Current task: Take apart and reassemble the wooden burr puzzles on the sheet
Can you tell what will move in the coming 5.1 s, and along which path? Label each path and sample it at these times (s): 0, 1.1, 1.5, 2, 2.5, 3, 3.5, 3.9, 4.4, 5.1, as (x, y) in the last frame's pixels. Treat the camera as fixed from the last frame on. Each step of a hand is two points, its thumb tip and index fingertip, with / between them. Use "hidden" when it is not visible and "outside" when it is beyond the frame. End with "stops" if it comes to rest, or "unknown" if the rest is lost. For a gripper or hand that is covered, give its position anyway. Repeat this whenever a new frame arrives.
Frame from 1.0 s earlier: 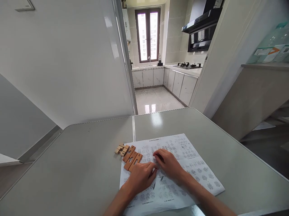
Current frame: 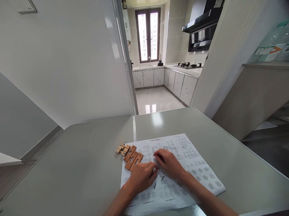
light wooden notched puzzle bar: (119, 149) (119, 149) (119, 149) hidden hidden hidden (149, 164) (150, 163) (146, 149) hidden
light wooden notched puzzle bar: (123, 149) (123, 149) (123, 149) (122, 149) (125, 146) (154, 166) (156, 152) (155, 154) stops
light wooden notched puzzle bar: (126, 151) (126, 151) (126, 151) hidden hidden hidden (160, 154) (160, 155) hidden hidden
left hand: (155, 169)/(157, 171) (155, 170)/(157, 171) (141, 154)/(142, 155) (127, 146)/(122, 144) (132, 147)/(125, 141) (162, 176)/(158, 158) (157, 176)/(153, 153) (155, 174)/(150, 157) (144, 151)/(148, 147) (151, 157)/(155, 163)
right hand: (157, 155)/(155, 159) (157, 155)/(155, 159) (157, 156)/(154, 159) (156, 156)/(154, 159) (155, 155)/(154, 159) (151, 164)/(150, 164) (154, 155)/(156, 158) (156, 156)/(155, 157) (158, 149)/(158, 152) (160, 147)/(153, 152)

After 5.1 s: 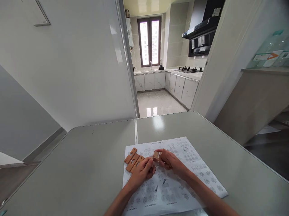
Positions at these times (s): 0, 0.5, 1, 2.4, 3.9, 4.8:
light wooden notched puzzle bar: hidden hidden hidden (143, 155) (150, 160) (153, 154)
light wooden notched puzzle bar: hidden (160, 155) (163, 152) (163, 160) (156, 162) (156, 159)
left hand: (153, 159)/(157, 165) (151, 158)/(153, 165) (155, 166)/(151, 158) (138, 150)/(150, 160) (148, 154)/(158, 170) (159, 163)/(157, 161)
right hand: (162, 149)/(155, 155) (163, 152)/(155, 156) (165, 150)/(156, 153) (163, 154)/(159, 155) (157, 163)/(154, 159) (157, 158)/(155, 155)

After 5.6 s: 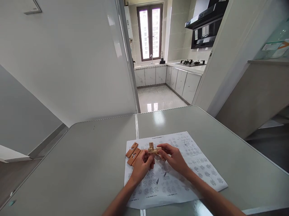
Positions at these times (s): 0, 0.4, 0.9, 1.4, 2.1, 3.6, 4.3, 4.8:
light wooden notched puzzle bar: (158, 156) (158, 156) (158, 156) (158, 156) (158, 156) (152, 151) (148, 148) (149, 149)
light wooden notched puzzle bar: (155, 150) (168, 143) (167, 146) (166, 149) (164, 148) (162, 156) (158, 154) (159, 145)
left hand: (154, 153)/(153, 157) (152, 152)/(151, 157) (152, 151)/(150, 157) (153, 151)/(151, 157) (154, 152)/(151, 157) (152, 154)/(154, 159) (146, 149)/(148, 153) (149, 150)/(149, 155)
right hand: (159, 150)/(157, 148) (172, 137)/(169, 144) (165, 141)/(165, 146) (167, 140)/(160, 143) (165, 144)/(164, 146) (160, 157)/(159, 157) (159, 156)/(158, 156) (163, 146)/(158, 143)

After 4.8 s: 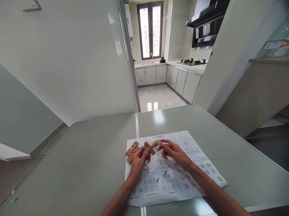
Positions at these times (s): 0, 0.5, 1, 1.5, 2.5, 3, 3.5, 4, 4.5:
light wooden notched puzzle bar: (149, 148) (150, 148) (152, 150) (151, 149) (149, 147) (151, 151) stops
light wooden notched puzzle bar: (159, 143) (160, 140) (159, 142) (166, 141) (159, 149) (156, 150) (156, 151) (155, 152) (154, 153)
left hand: (149, 148)/(149, 154) (150, 148)/(151, 153) (153, 149)/(152, 154) (152, 149)/(152, 154) (152, 149)/(152, 151) (155, 152)/(155, 151) (155, 154)/(153, 154) (154, 155)/(153, 153) (152, 156)/(153, 154)
right hand: (163, 144)/(158, 142) (165, 142)/(159, 140) (164, 144)/(161, 141) (171, 137)/(166, 139) (163, 150)/(156, 152) (160, 150)/(158, 159) stops

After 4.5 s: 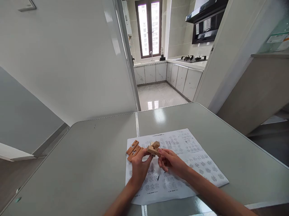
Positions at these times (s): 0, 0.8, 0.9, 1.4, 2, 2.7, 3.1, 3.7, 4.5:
light wooden notched puzzle bar: (154, 152) (155, 147) (155, 147) (157, 149) (157, 150) (157, 151) (155, 150) (158, 147) (154, 144)
left hand: (152, 154)/(153, 153) (154, 154)/(153, 150) (155, 155)/(154, 151) (156, 156)/(155, 152) (155, 157)/(156, 155) (155, 157)/(155, 156) (154, 155)/(155, 155) (153, 154)/(154, 152) (153, 150)/(153, 145)
right hand: (158, 148)/(158, 157) (160, 146)/(159, 150) (161, 146)/(160, 148) (161, 145)/(159, 150) (160, 147)/(158, 154) (160, 147)/(161, 152) (160, 148)/(162, 153) (163, 145)/(161, 147) (164, 143)/(160, 143)

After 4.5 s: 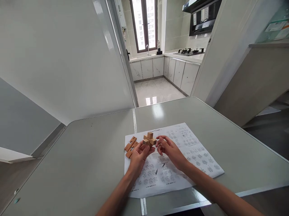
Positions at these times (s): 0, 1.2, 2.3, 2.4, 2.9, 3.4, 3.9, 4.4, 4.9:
light wooden notched puzzle bar: (150, 139) (150, 142) (152, 143) (153, 144) (152, 145) (152, 143) (177, 127) (181, 128) (181, 128)
light wooden notched puzzle bar: (149, 142) (150, 145) (151, 146) (151, 147) (151, 148) (151, 145) (177, 128) (181, 129) (181, 129)
light wooden notched puzzle bar: (151, 140) (152, 144) (154, 146) (154, 147) (154, 148) (153, 145) (178, 127) (182, 129) (182, 129)
flat brown slotted wooden puzzle pieces: (131, 148) (131, 148) (131, 148) (131, 148) (131, 148) (131, 148) (131, 148) (134, 150) (136, 151)
left hand: (150, 146)/(150, 141) (153, 150)/(154, 139) (152, 152)/(153, 139) (153, 153)/(153, 139) (153, 154)/(152, 141) (148, 148)/(151, 139) (151, 148)/(151, 143) (138, 143)/(139, 141) (133, 140)/(132, 146)
right hand: (160, 139)/(156, 139) (159, 141)/(157, 147) (158, 142)/(154, 145) (158, 143)/(154, 146) (158, 145)/(155, 143) (155, 147)/(152, 148) (175, 129)/(176, 129) (168, 133)/(169, 135) (144, 154)/(140, 149)

